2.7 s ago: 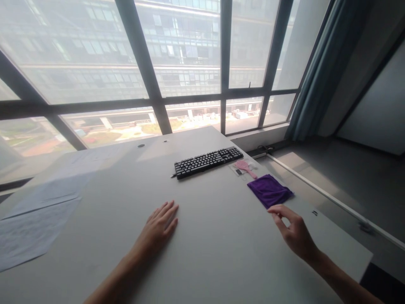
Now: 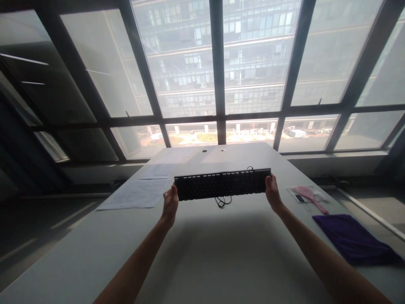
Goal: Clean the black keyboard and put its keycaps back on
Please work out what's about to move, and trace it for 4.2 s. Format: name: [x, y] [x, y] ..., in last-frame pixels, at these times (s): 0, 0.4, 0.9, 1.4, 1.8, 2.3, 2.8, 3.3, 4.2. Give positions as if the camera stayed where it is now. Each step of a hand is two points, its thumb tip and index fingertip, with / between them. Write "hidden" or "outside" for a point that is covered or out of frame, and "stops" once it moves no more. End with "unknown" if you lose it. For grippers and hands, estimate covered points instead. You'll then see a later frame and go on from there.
black keyboard: [223, 184] [225, 185] [229, 185] [226, 188] [227, 188] [224, 188] [231, 187] [224, 186] [215, 189]
left hand: [173, 187]/[177, 184] [172, 185]/[181, 188] [177, 190]/[179, 190] [181, 198]/[182, 193] [185, 195]/[185, 192] [183, 196]/[177, 185] [187, 194]/[180, 183] [180, 194]/[174, 183] [180, 195]/[175, 183]

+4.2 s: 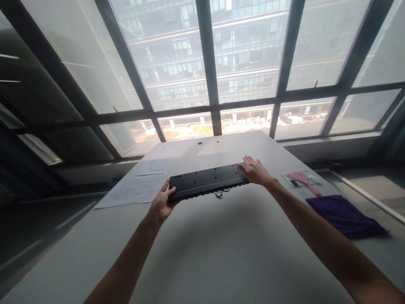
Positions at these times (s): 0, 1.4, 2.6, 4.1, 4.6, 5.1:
black keyboard: [211, 181] [214, 166] [218, 185] [228, 203] stops
purple cloth: [344, 216] [344, 216] [344, 216] [338, 237] [220, 263] [165, 255]
white cleaning wipe: [309, 179] [309, 179] [309, 179] [309, 179] [309, 179] [294, 178]
left hand: [176, 189]/[170, 177] [160, 170]/[171, 176] [180, 185]/[175, 185] [186, 208]/[185, 196] [223, 263]/[234, 248] [164, 253]/[169, 255]
right hand: [238, 165]/[242, 159] [255, 162]/[258, 164] [251, 174]/[252, 173] [326, 233]/[319, 222] [226, 289]/[217, 282] [292, 181]/[299, 172]

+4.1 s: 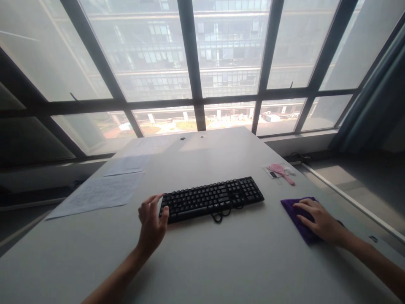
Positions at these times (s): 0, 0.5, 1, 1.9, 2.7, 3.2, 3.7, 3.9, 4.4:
black keyboard: [212, 198] [212, 201] [212, 201] [212, 201] [212, 201] [212, 201] [212, 201] [219, 199] [230, 201]
purple cloth: [308, 219] [204, 260] [143, 261] [94, 274] stops
pink brush: [280, 171] [280, 171] [277, 170] [170, 176] [138, 204] stops
white cleaning wipe: [286, 171] [286, 171] [272, 171] [165, 178] [151, 202] [155, 191] [201, 163] [207, 193] [217, 192]
left hand: [167, 208]/[165, 196] [207, 259]/[218, 242] [142, 259]/[147, 261] [123, 261]/[135, 247] [145, 209]/[146, 199] [147, 213]/[150, 208] [172, 212]/[166, 201] [178, 216]/[170, 202] [191, 222]/[181, 202]
right hand: [298, 216]/[293, 208] [210, 285]/[201, 279] [271, 173]/[277, 165] [162, 185]/[166, 178] [150, 195]/[153, 190] [162, 178]/[164, 181] [207, 168]/[206, 168] [213, 191]/[210, 192] [220, 187]/[221, 189]

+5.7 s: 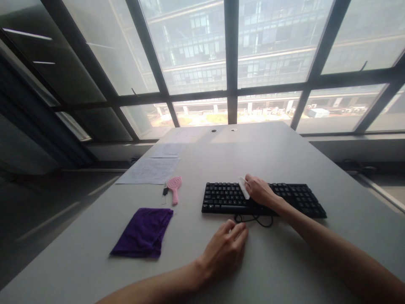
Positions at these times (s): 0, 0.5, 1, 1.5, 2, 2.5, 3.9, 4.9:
white cleaning wipe: [244, 187] [245, 184] [254, 180] [230, 186] [228, 187] [282, 162] [229, 206] [203, 191]
left hand: [242, 244]/[249, 237] [243, 250]/[247, 237] [216, 246]/[222, 229] [215, 246]/[222, 226] [201, 219]/[212, 214] [217, 219]/[207, 196] [227, 236]/[233, 235] [208, 207]/[204, 191]
right hand: [247, 183]/[248, 185] [247, 179]/[248, 182] [256, 173]/[257, 177] [230, 179]/[231, 181] [228, 182]/[229, 184] [296, 162]/[297, 167] [230, 197]/[232, 203] [205, 186]/[208, 190]

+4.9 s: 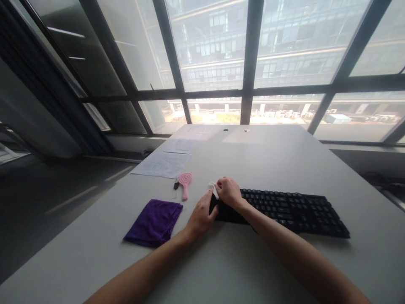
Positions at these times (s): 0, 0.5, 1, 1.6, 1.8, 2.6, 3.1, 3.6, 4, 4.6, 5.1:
white cleaning wipe: [213, 189] [218, 196] [223, 193] [223, 195] [224, 196] [225, 194] [226, 196] [225, 199] [224, 200] stops
left hand: [217, 206]/[214, 189] [217, 205]/[214, 189] [218, 205]/[215, 189] [218, 206]/[214, 188] [217, 209]/[213, 188] [223, 222]/[216, 189] [217, 215]/[224, 202] [216, 215]/[223, 206] [217, 216]/[221, 202] [220, 217]/[223, 202] [216, 217]/[223, 202]
right hand: [216, 184]/[217, 188] [219, 188]/[220, 194] [216, 194]/[215, 201] [216, 199]/[217, 207] [216, 204]/[214, 207] [214, 209]/[214, 214] [217, 206]/[215, 208] [217, 213]/[215, 206] [220, 213]/[213, 205] [223, 215]/[213, 204] [223, 215]/[215, 206]

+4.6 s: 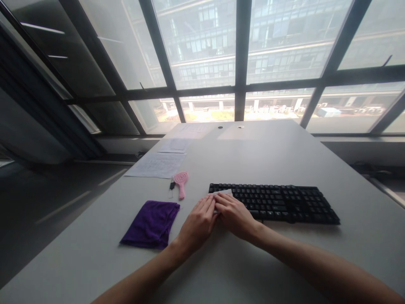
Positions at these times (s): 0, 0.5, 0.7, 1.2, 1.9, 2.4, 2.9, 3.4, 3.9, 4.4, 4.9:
white cleaning wipe: [220, 197] [220, 199] [219, 202] [220, 202] [221, 202] [230, 202] [232, 202] [232, 205] [231, 204] [232, 204] [232, 207]
left hand: [217, 214]/[219, 199] [213, 214]/[220, 199] [212, 214]/[221, 197] [212, 211]/[222, 204] [213, 211]/[223, 202] [216, 215]/[232, 199] [221, 212]/[233, 200] [223, 212]/[235, 203] [229, 218]/[235, 201] [228, 217]/[234, 201] [225, 213]/[236, 209]
right hand: [219, 212]/[209, 202] [220, 212]/[211, 204] [221, 212]/[214, 198] [220, 212]/[214, 210] [222, 211]/[215, 205] [235, 211]/[228, 199] [237, 210]/[229, 200] [238, 212]/[229, 205] [237, 214]/[228, 201] [235, 215]/[233, 198] [239, 212]/[231, 209]

